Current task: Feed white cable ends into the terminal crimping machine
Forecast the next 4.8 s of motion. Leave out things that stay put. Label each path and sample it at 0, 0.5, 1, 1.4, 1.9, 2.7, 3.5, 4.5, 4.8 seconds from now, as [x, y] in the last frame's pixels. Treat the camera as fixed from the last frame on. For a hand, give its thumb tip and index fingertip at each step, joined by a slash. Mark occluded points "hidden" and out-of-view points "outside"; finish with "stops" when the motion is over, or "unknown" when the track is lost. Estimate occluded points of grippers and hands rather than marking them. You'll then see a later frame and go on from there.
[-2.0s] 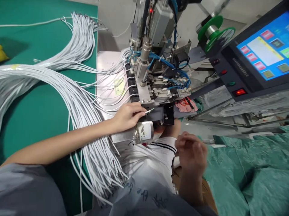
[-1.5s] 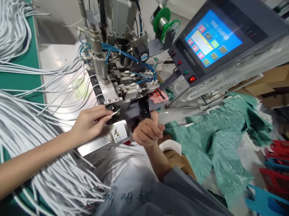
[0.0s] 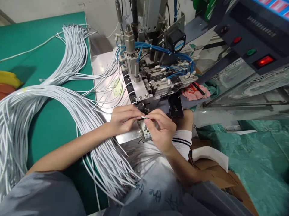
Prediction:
white cable: [142, 117] [139, 117] [139, 116] [142, 116] [145, 115] [145, 114] stops
left hand: [140, 115]/[145, 117] [141, 115]/[145, 117] [139, 113]/[143, 115] [140, 117]/[145, 117] [140, 117]/[147, 116] [142, 114]/[145, 116] [136, 116]/[145, 110] [136, 117]/[148, 110] [135, 117]/[140, 115]
right hand: [145, 120]/[143, 119] [142, 118]/[141, 118] [141, 118]/[141, 117] [142, 117]/[143, 118] [147, 114]/[146, 117] [148, 110]/[149, 119] [150, 108]/[150, 110] [149, 108]/[151, 112] [148, 106]/[152, 112]

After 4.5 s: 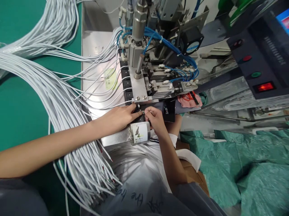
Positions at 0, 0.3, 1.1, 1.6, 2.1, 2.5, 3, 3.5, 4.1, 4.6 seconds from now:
white cable: [140, 112] [139, 113] [135, 114] [132, 107] [128, 101] stops
white cable: hidden hidden hidden [107, 149] [137, 117] [120, 139] [106, 151] [114, 147] [143, 124] [142, 118]
bundle of white cables: [25, 69] [25, 69] [25, 69] [25, 69] [25, 69] [33, 67] [9, 56] [30, 45] [42, 51] [42, 51]
left hand: [128, 117]/[142, 111] [127, 118]/[132, 116] [124, 117]/[126, 118] [132, 118]/[132, 117] [134, 124]/[133, 121] [5, 75]/[7, 64] outside outside [135, 127]/[142, 121] [139, 121]/[145, 119]
right hand: [145, 110]/[145, 114] [144, 108]/[146, 114] [158, 110]/[157, 118] [110, 151]/[106, 155] [140, 120]/[137, 120] [123, 140]/[119, 138] [103, 155]/[102, 162] [117, 151]/[114, 155] [145, 125]/[145, 119] [145, 119]/[141, 118]

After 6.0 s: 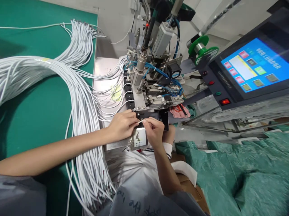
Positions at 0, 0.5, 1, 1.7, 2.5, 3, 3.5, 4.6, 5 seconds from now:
white cable: [140, 122] [141, 120] [140, 119] [140, 119] [138, 120] [138, 120] [130, 112] stops
left hand: [137, 121]/[138, 123] [132, 123]/[136, 121] [132, 123]/[139, 120] [132, 123]/[139, 120] [128, 125]/[127, 127] [127, 125]/[126, 126] [124, 116]/[126, 114] [142, 158]/[144, 159] [146, 136]/[149, 126]
right hand: [144, 119]/[144, 128] [146, 119]/[143, 120] [143, 118]/[143, 120] [143, 117]/[142, 119] [146, 116]/[146, 121] [142, 117]/[143, 122] [142, 133]/[139, 138] unknown

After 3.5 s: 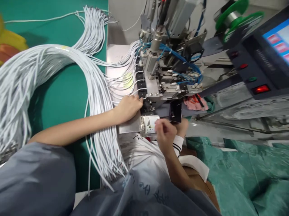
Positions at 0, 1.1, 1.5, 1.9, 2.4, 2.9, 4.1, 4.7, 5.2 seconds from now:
white cable: hidden hidden [132, 105] [161, 116] [158, 117] [157, 116] [158, 115] [155, 109] [153, 108]
left hand: [137, 104]/[139, 103] [155, 143]/[156, 145] [160, 122]/[163, 113] [156, 116]/[158, 120] [156, 116]/[158, 121] [156, 116]/[157, 121] [154, 117]/[158, 118] [147, 112]/[151, 110] [144, 113]/[153, 110]

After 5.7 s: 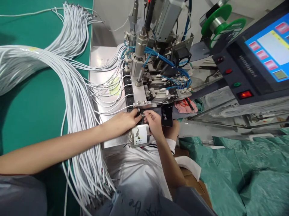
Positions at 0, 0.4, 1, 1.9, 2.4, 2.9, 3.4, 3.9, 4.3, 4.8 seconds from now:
white cable: [141, 116] [141, 116] [129, 109] [128, 106] stops
white cable: hidden hidden hidden [105, 153] [139, 130] [145, 123] [142, 123] [143, 122] [142, 116] [142, 115]
left hand: [131, 119]/[141, 115] [132, 119]/[140, 115] [122, 112]/[125, 112] [133, 115]/[129, 118] [144, 131]/[149, 128] [142, 125]/[146, 127] [142, 124]/[138, 128] [141, 123]/[143, 125] [133, 120]/[136, 120] [134, 120]/[140, 117]
right hand: [145, 113]/[143, 115] [143, 113]/[144, 117] [147, 127]/[144, 131] [104, 153]/[103, 157] [136, 138]/[139, 142] [146, 124]/[144, 122] [144, 122]/[140, 123] [146, 119]/[147, 130] [147, 115]/[145, 117] [145, 114]/[145, 117]

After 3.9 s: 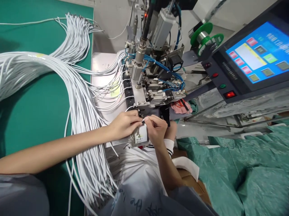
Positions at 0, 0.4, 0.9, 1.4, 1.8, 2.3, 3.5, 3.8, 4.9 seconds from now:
white cable: [143, 121] [141, 116] [141, 115] [141, 116] [141, 115] [133, 112] [130, 107] stops
left hand: [141, 122]/[144, 123] [133, 119]/[136, 120] [134, 119]/[140, 117] [134, 119]/[140, 116] [132, 119]/[139, 115] [123, 115]/[125, 116] [142, 119]/[147, 120] [140, 118]/[143, 121] [133, 119]/[137, 120]
right hand: [146, 117]/[148, 128] [147, 115]/[144, 117] [144, 114]/[144, 117] [144, 115]/[144, 118] [143, 113]/[144, 117] [151, 120]/[149, 125] [147, 118]/[144, 118] [145, 118]/[144, 123] [149, 114]/[144, 116]

